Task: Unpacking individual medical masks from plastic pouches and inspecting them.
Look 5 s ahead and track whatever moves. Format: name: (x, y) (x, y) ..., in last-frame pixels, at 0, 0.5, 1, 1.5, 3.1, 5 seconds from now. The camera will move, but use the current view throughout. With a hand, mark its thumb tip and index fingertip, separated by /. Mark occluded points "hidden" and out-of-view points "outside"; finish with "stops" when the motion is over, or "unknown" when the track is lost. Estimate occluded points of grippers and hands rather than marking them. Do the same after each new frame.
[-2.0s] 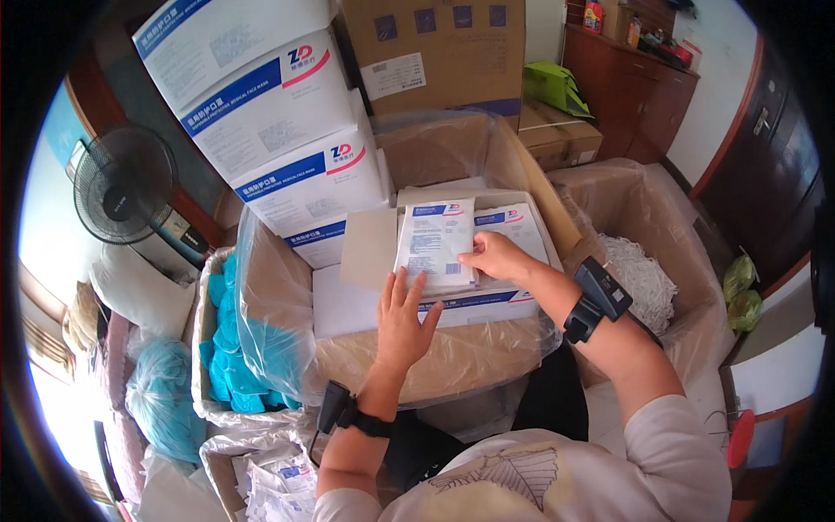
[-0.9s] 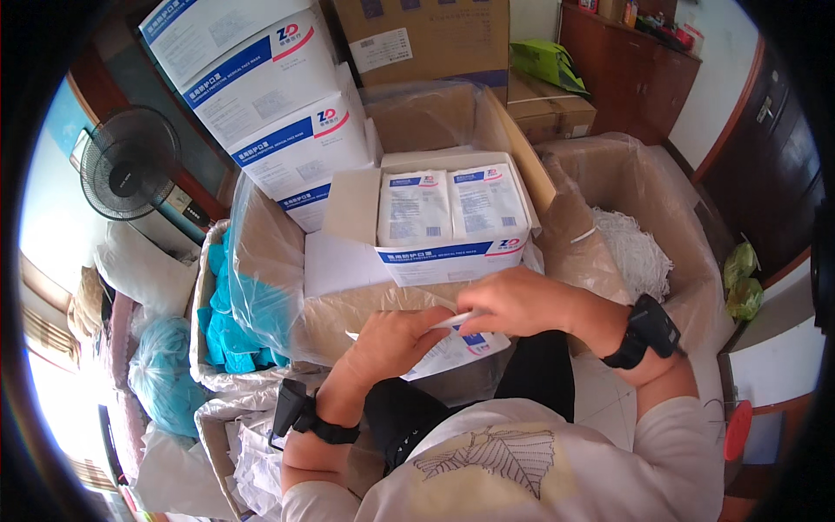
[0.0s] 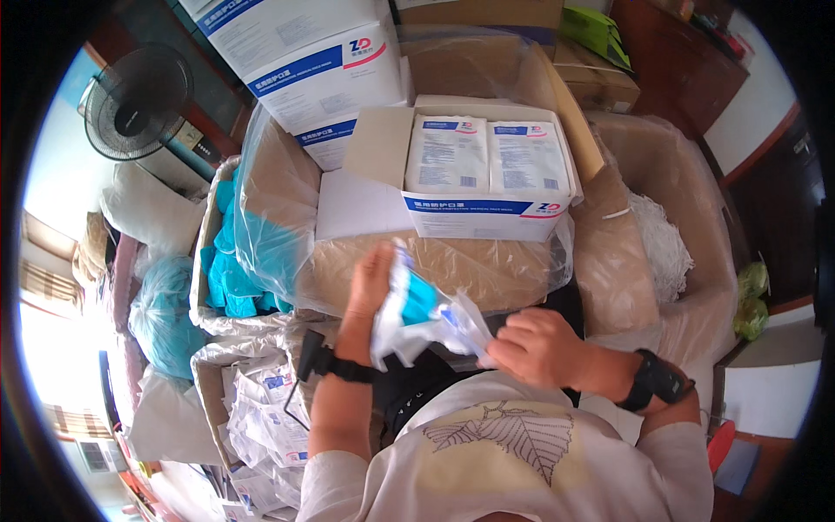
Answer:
white mask pouches: (424, 321) (400, 317) (375, 310) (375, 307) hidden hidden
pair of teal folded masks: (419, 300) (426, 308) (488, 344) (445, 331) (442, 322) (454, 328)
left hand: (384, 246)/(394, 255) (368, 263)/(371, 262) (333, 275)/(340, 272) (339, 294)/(344, 292) (376, 296)/(386, 272) (441, 324)/(432, 312)
right hand: (497, 362)/(504, 355) (451, 318)/(468, 295) (530, 300)/(495, 289) (429, 301)/(433, 285) (474, 299)/(474, 309) (492, 330)/(489, 313)

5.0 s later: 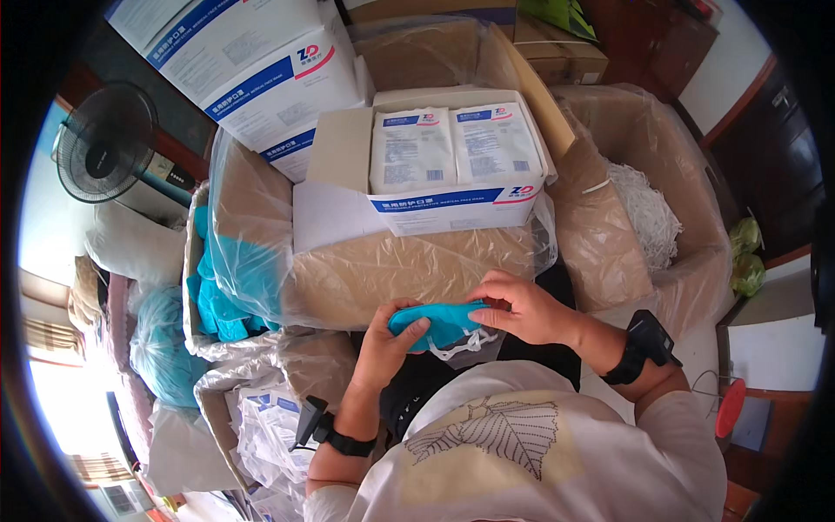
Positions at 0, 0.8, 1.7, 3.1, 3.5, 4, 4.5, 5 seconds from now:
pair of teal folded masks: (438, 324) (441, 303) (348, 290) (403, 409) (410, 406) (409, 407) (417, 400) (458, 408)
left hand: (426, 321)/(416, 309) (417, 312)/(417, 297) (332, 221)/(330, 225) (451, 370)/(448, 371) (433, 351)/(438, 362) (428, 345)/(436, 369) (434, 340)/(445, 342) (477, 374)/(482, 390)
right hand: (476, 322)/(471, 305) (470, 293)/(471, 285) (446, 307)/(443, 315) (458, 351)/(466, 358) (449, 357)/(455, 370) (446, 332)/(442, 366) (439, 356)/(455, 376) (530, 381)/(554, 390)

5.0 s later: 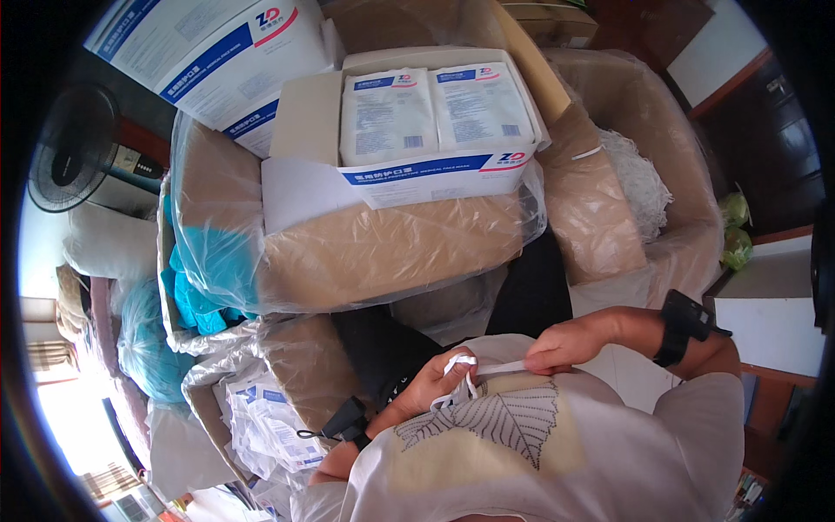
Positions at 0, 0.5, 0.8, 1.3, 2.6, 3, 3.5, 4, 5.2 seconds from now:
pair of teal folded masks: (450, 398) (452, 399) (438, 385) (427, 376) (399, 385) (410, 387) (393, 401) (395, 426) (370, 322)
left hand: (469, 362)/(474, 376) (467, 350)/(474, 364) (461, 305)/(472, 315) (442, 318)/(447, 301) (423, 307)/(432, 306) (427, 315)/(430, 307) (440, 340)/(439, 327) (467, 426)/(472, 409) (319, 245)/(311, 217)
right hand: (526, 368)/(550, 375) (572, 346)/(597, 355) (504, 333)/(519, 336) (455, 331)/(463, 330) (436, 296)/(439, 293) (439, 319)/(445, 326) (453, 335)/(456, 336) (516, 393)/(524, 384) (392, 360)/(383, 312)

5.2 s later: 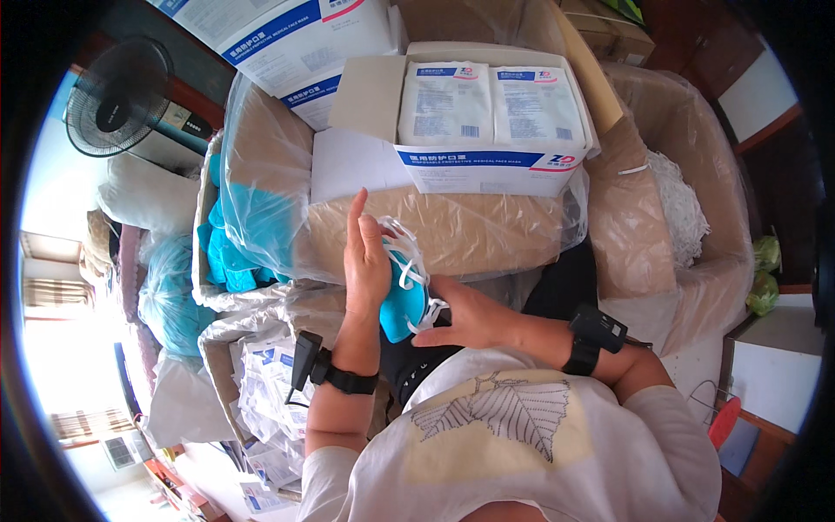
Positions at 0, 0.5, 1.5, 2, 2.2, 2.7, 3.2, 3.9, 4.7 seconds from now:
pair of teal folded masks: (404, 298) (424, 295) (376, 266) (306, 288) (336, 297) (398, 279) (409, 311) (234, 246) hidden
white elastic mask straps: hidden hidden hidden (381, 205) (368, 220) (412, 238) (383, 276) (516, 285) hidden
left hand: (366, 215)/(361, 189) (371, 251)/(368, 243) (356, 229)/(350, 237) (274, 215)/(299, 253) (291, 221)/(323, 252) (376, 249)/(384, 235) (391, 243)/(396, 245) (209, 265)/(223, 258) (359, 166)/(356, 149)
right hand: (419, 339)/(418, 291) (440, 304)/(444, 314) (396, 335)/(414, 325) (374, 218)/(377, 204) (357, 274)/(369, 213) (398, 263)/(404, 235) (382, 294)/(388, 287) (502, 255)/(504, 284) (530, 89)/(547, 92)

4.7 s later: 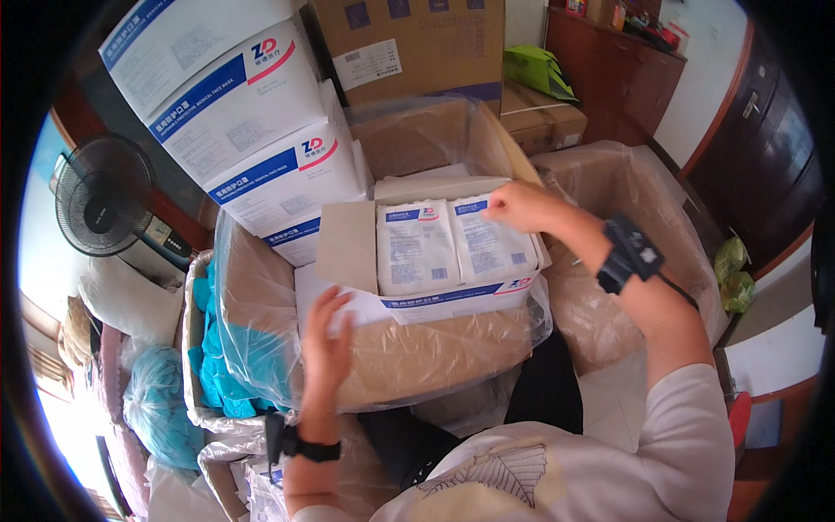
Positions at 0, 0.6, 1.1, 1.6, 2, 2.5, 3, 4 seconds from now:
white mask pouches: (493, 239) (494, 235) (516, 200) (493, 320) (457, 455) (465, 439) (441, 442) (414, 428)
left hand: (351, 315)/(345, 298) (450, 289)/(426, 260) (440, 273)/(422, 251) (456, 286)/(445, 270) (457, 415)/(452, 414) (440, 390)/(455, 396) (447, 407)/(442, 405) (374, 372)/(382, 379)
right hand: (486, 218)/(500, 215) (474, 208)/(484, 194) (517, 162)/(513, 149) (517, 272)/(498, 220) (470, 420)/(479, 406) (457, 400)/(470, 388) (456, 416)/(475, 398) (476, 459)/(484, 440)

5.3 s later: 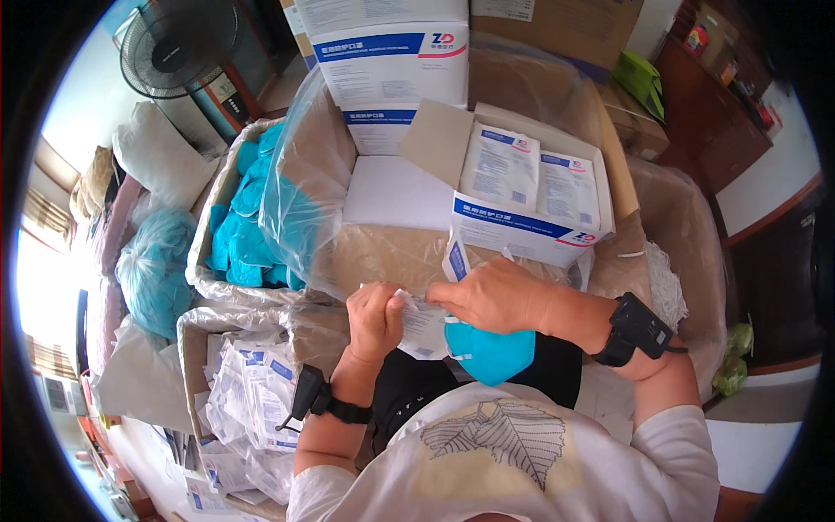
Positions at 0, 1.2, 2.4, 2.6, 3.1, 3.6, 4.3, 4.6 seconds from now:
pair of teal folded masks: (489, 350) (452, 290) (471, 345) (473, 349) (471, 371) (451, 331) (450, 405) (440, 392)
left hand: (400, 292)/(400, 294) (269, 328)/(265, 312) (467, 337)/(469, 325) (472, 346)/(469, 333) (487, 301)/(480, 295) (477, 252)/(460, 271) (475, 365)/(490, 353) (471, 358)/(449, 354)
right hand: (446, 309)/(441, 299) (478, 259)/(475, 269) (501, 358)/(500, 329) (507, 351)/(508, 305) (472, 338)/(475, 336) (479, 362)/(459, 371) (490, 347)/(488, 359) (487, 356)/(484, 363)

